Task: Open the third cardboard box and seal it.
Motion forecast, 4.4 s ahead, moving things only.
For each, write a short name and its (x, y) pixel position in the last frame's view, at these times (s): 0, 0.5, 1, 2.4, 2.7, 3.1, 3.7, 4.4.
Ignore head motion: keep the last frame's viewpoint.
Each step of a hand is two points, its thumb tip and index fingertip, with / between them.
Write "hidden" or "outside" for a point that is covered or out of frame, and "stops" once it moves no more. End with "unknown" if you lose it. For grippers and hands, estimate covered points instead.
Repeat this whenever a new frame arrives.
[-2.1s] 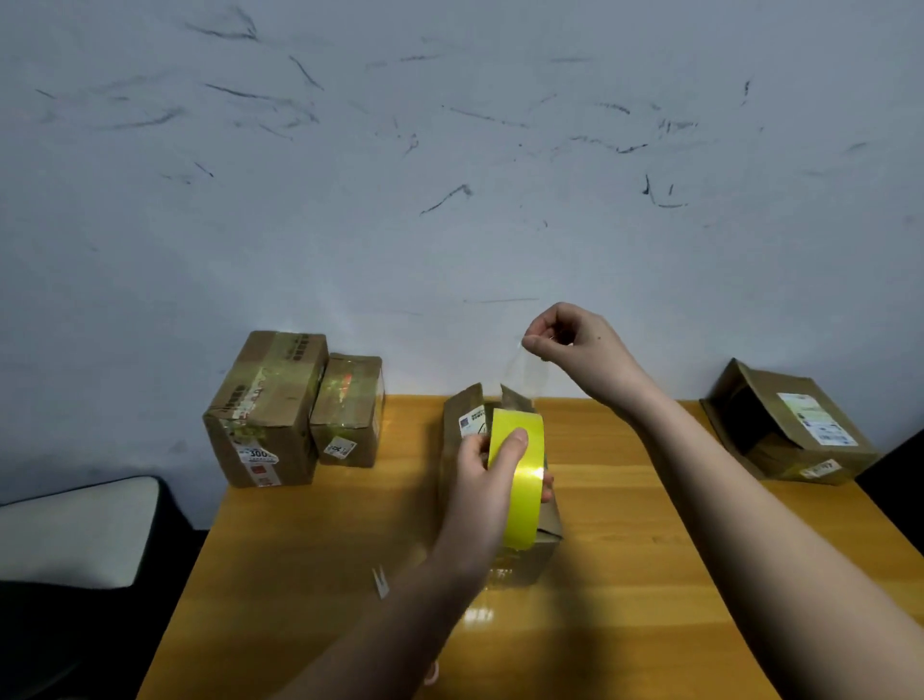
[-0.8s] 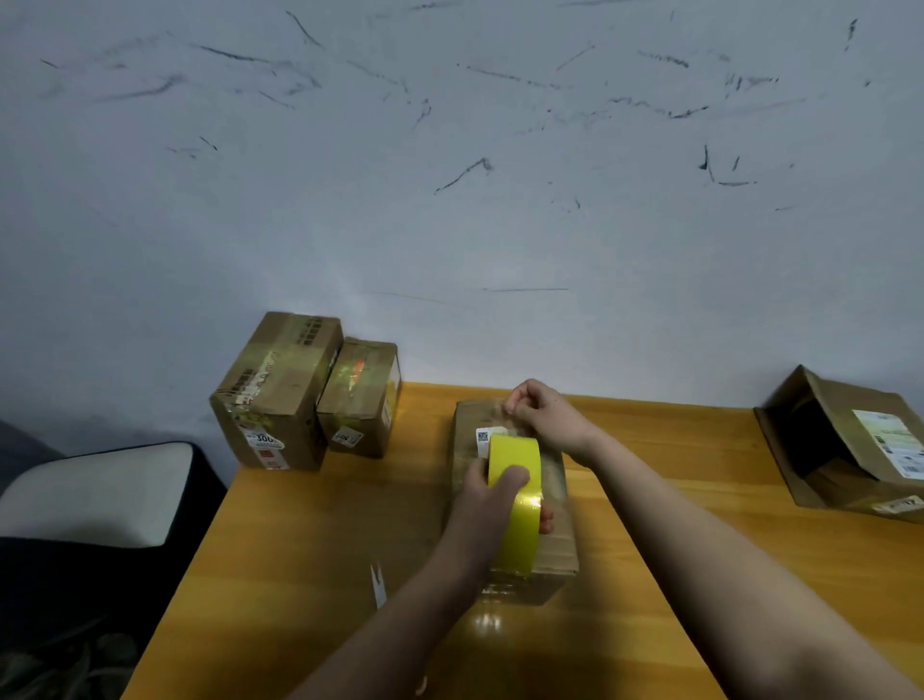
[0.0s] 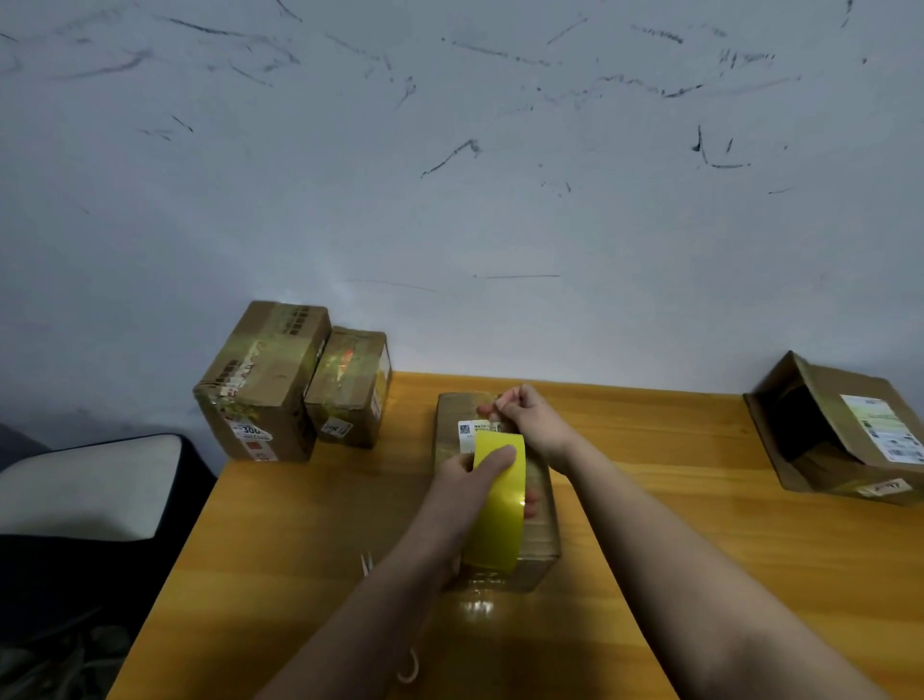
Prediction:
yellow tape roll: (495, 499) (508, 497) (502, 487) (501, 459) (501, 461) (504, 461) (512, 478) (508, 509)
left hand: (515, 447)/(521, 463) (521, 460)/(525, 468) (518, 449)/(522, 463) (514, 405)/(517, 432) (513, 406)/(512, 433) (514, 403)/(516, 434) (523, 434)/(525, 452) (513, 459)/(523, 476)
right hand: (503, 402)/(503, 402) (500, 388)/(502, 391) (500, 355)/(505, 355) (483, 384)/(490, 383) (486, 393)/(485, 391) (488, 368)/(481, 376) (486, 388)/(489, 409) (507, 469)/(483, 412)

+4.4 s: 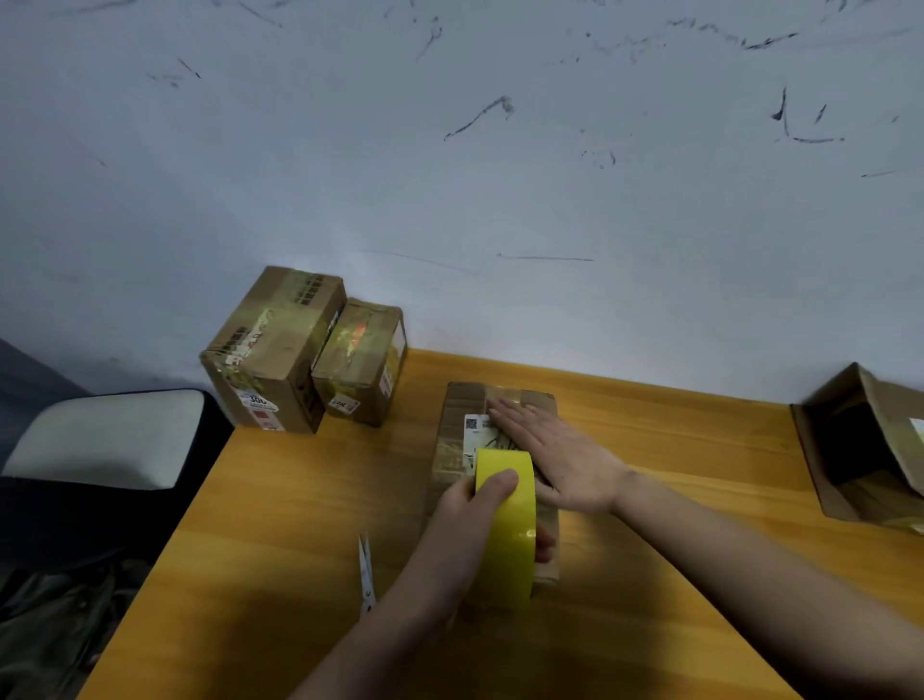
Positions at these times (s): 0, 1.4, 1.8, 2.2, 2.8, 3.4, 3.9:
cardboard box with scribbled white label: (494, 483) (503, 441) (499, 434) (498, 434) (495, 436) (495, 427) (527, 403)
yellow tape roll: (504, 525) (454, 423) (453, 419) (396, 449) (358, 483) (376, 492) (470, 515)
left hand: (514, 472)/(525, 490) (470, 374)/(441, 357) (487, 373)/(450, 379) (444, 403)/(406, 413) (404, 444)/(364, 459) (419, 443)/(388, 459) (502, 495)/(483, 500)
right hand: (513, 470)/(492, 407) (480, 429)/(512, 376) (475, 443)/(504, 377) (467, 445)/(502, 379) (483, 392)/(500, 375) (408, 428)/(424, 386) (483, 445)/(500, 404)

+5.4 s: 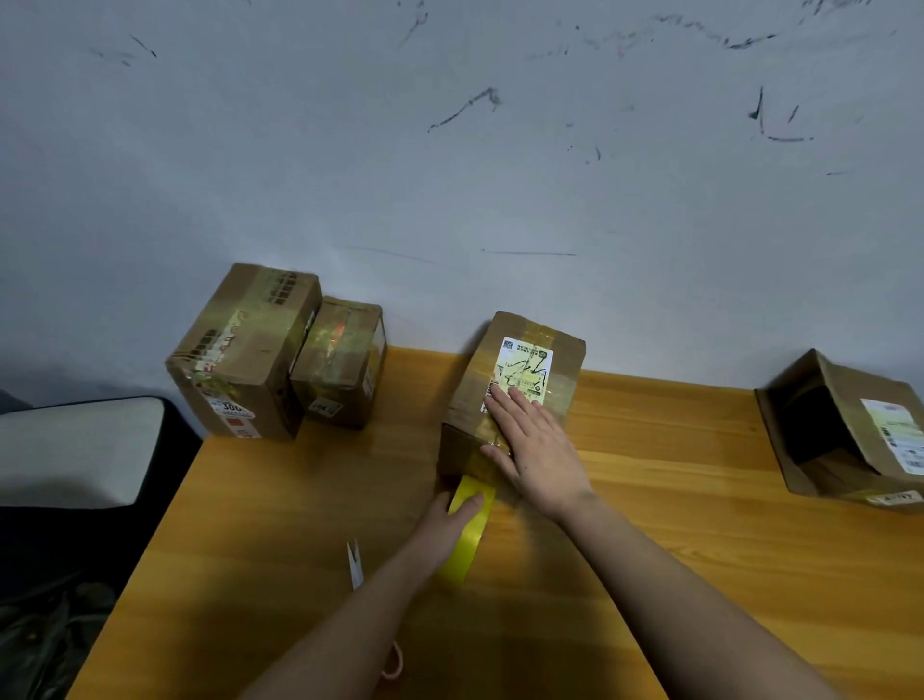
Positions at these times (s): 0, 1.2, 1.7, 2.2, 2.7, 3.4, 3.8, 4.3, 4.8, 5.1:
yellow tape roll: (463, 528) (467, 541) (467, 541) (467, 541) (475, 538) (472, 536) (463, 549) (340, 591) (348, 601) (371, 599)
pink-handled scissors: (361, 595) (359, 621) (353, 632) (472, 503) (588, 543) (534, 500) (533, 512) (487, 571) (464, 584) (462, 581)
left hand: (483, 494)/(479, 500) (361, 618)/(350, 623) (373, 606)/(381, 626) (470, 474)/(484, 489) (478, 516)/(462, 516) (475, 516)/(472, 518) (465, 534)/(462, 533) (379, 601)/(359, 571) (403, 626)/(378, 579) (496, 446)/(486, 391)
right hand: (483, 442)/(487, 397) (379, 623)/(388, 608) (362, 622)/(383, 645) (488, 549)/(485, 549) (592, 569)/(607, 567) (547, 522)/(567, 524) (544, 534)/(564, 534) (498, 595)/(508, 591) (482, 606)/(486, 576) (507, 442)/(515, 402)

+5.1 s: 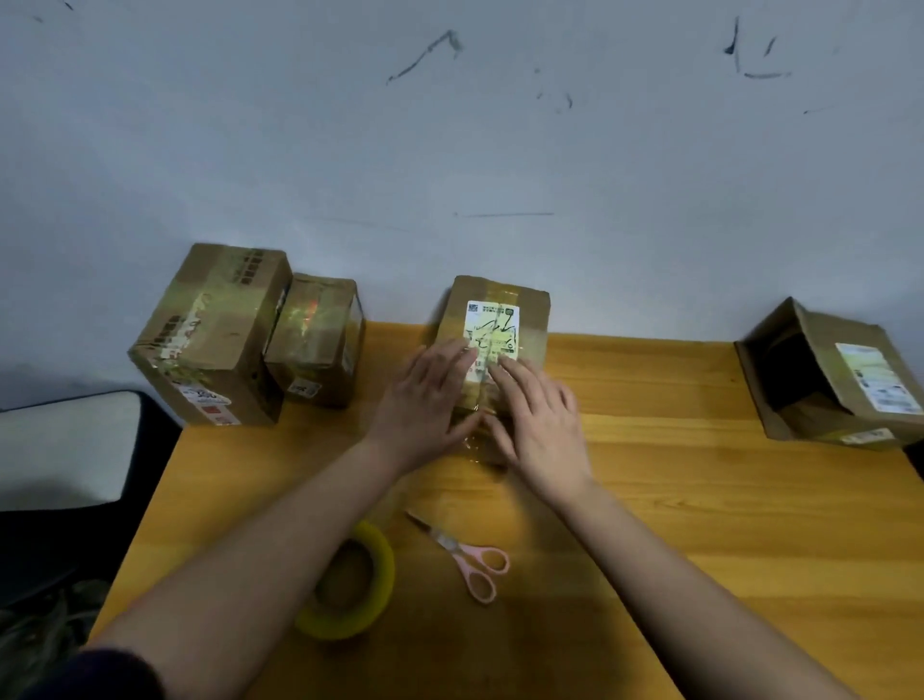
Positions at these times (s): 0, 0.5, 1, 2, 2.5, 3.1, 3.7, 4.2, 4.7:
cardboard box with scribbled white label: (491, 365) (491, 364) (488, 365) (478, 431) (482, 437) (494, 442) (492, 443) (499, 448) (499, 448)
left hand: (480, 413)/(467, 359) (482, 419)/(479, 359) (467, 426)/(484, 351) (539, 392)/(537, 351) (497, 365)/(460, 347) (451, 361)/(430, 351) (430, 365)/(446, 392) (367, 433)/(367, 444) (354, 623)/(348, 577)
right hand: (490, 409)/(497, 368) (480, 418)/(489, 370) (483, 455)/(488, 377) (557, 401)/(567, 403) (559, 393)/(579, 369) (536, 371)/(563, 362) (559, 372)/(525, 404) (532, 473)/(527, 468) (456, 576)/(451, 541)

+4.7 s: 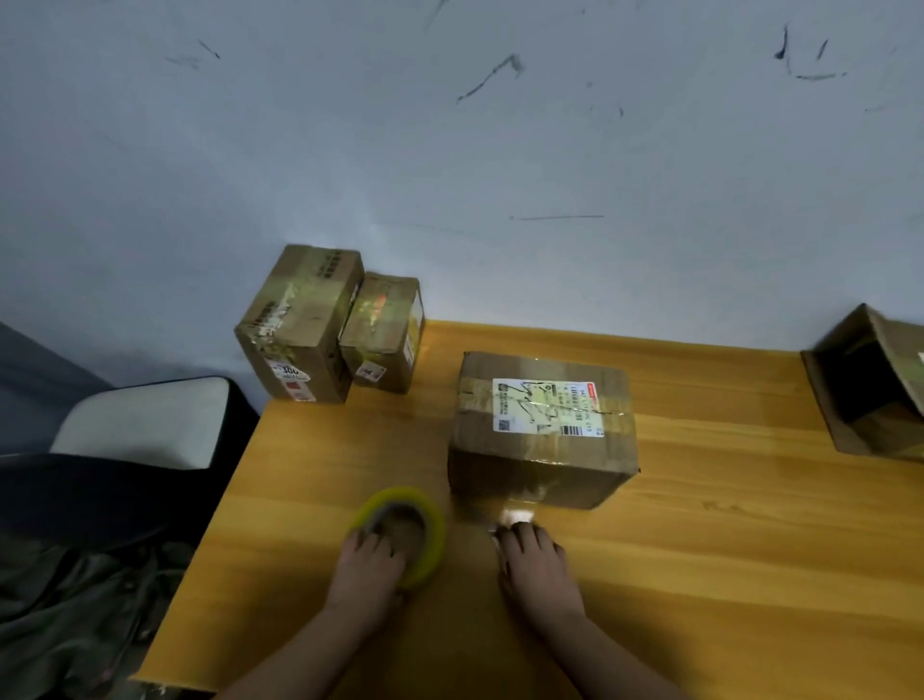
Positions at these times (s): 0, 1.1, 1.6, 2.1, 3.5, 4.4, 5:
yellow tape roll: (396, 538) (397, 507) (509, 499) (577, 433) (568, 508) stops
pink-handled scissors: (498, 540) (405, 562) stops
left hand: (405, 580)/(401, 540) (444, 525)/(442, 498) (560, 490)/(524, 435) (591, 336)/(588, 362) (564, 456)/(570, 477) (569, 441)/(577, 473) (566, 458)/(568, 481)
right hand: (499, 548)/(496, 518) (471, 447)/(468, 451) (539, 375)/(550, 387) (659, 235)/(665, 253) (548, 330)/(549, 335) (548, 338)/(554, 346) (542, 355)/(552, 342)

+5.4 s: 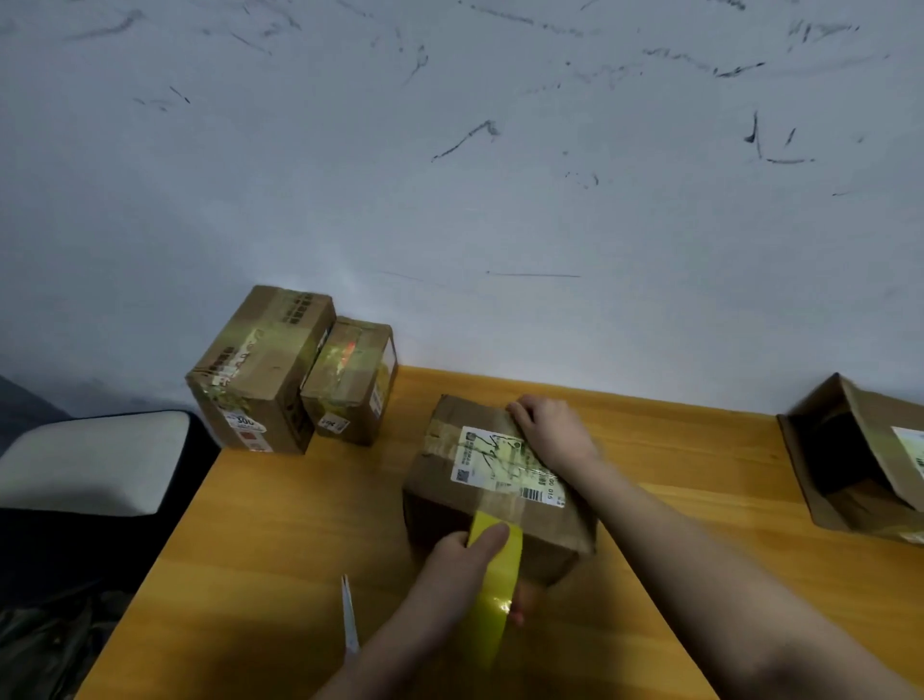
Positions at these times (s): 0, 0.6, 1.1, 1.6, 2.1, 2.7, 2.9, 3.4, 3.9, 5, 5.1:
cardboard box with scribbled white label: (501, 488) (499, 488) (499, 489) (498, 492) (499, 486) (467, 585) (464, 580) (463, 569) (463, 570) (539, 552) (546, 552)
yellow tape roll: (488, 586) (472, 591) (466, 610) (460, 606) (454, 602) (474, 546) (491, 548) (352, 590) (326, 606) (441, 646) (449, 636)
left hand: (504, 525)/(505, 550) (495, 528)/(495, 558) (485, 564)/(485, 580) (482, 551)/(486, 587) (482, 546)/(488, 586) (519, 521)/(488, 516) (525, 519)/(505, 520) (432, 548)/(381, 546) (396, 579)/(357, 553) (476, 606)/(469, 620) (484, 600)/(475, 613)
right hand: (513, 401)/(514, 412) (456, 459)/(463, 400) (451, 466)/(463, 406) (446, 468)/(463, 408) (473, 514)/(494, 460) (512, 527)/(495, 524) (513, 532)/(503, 527) (513, 505)/(510, 518) (515, 508)/(517, 523) (455, 532)/(493, 461) (469, 526)/(506, 456)

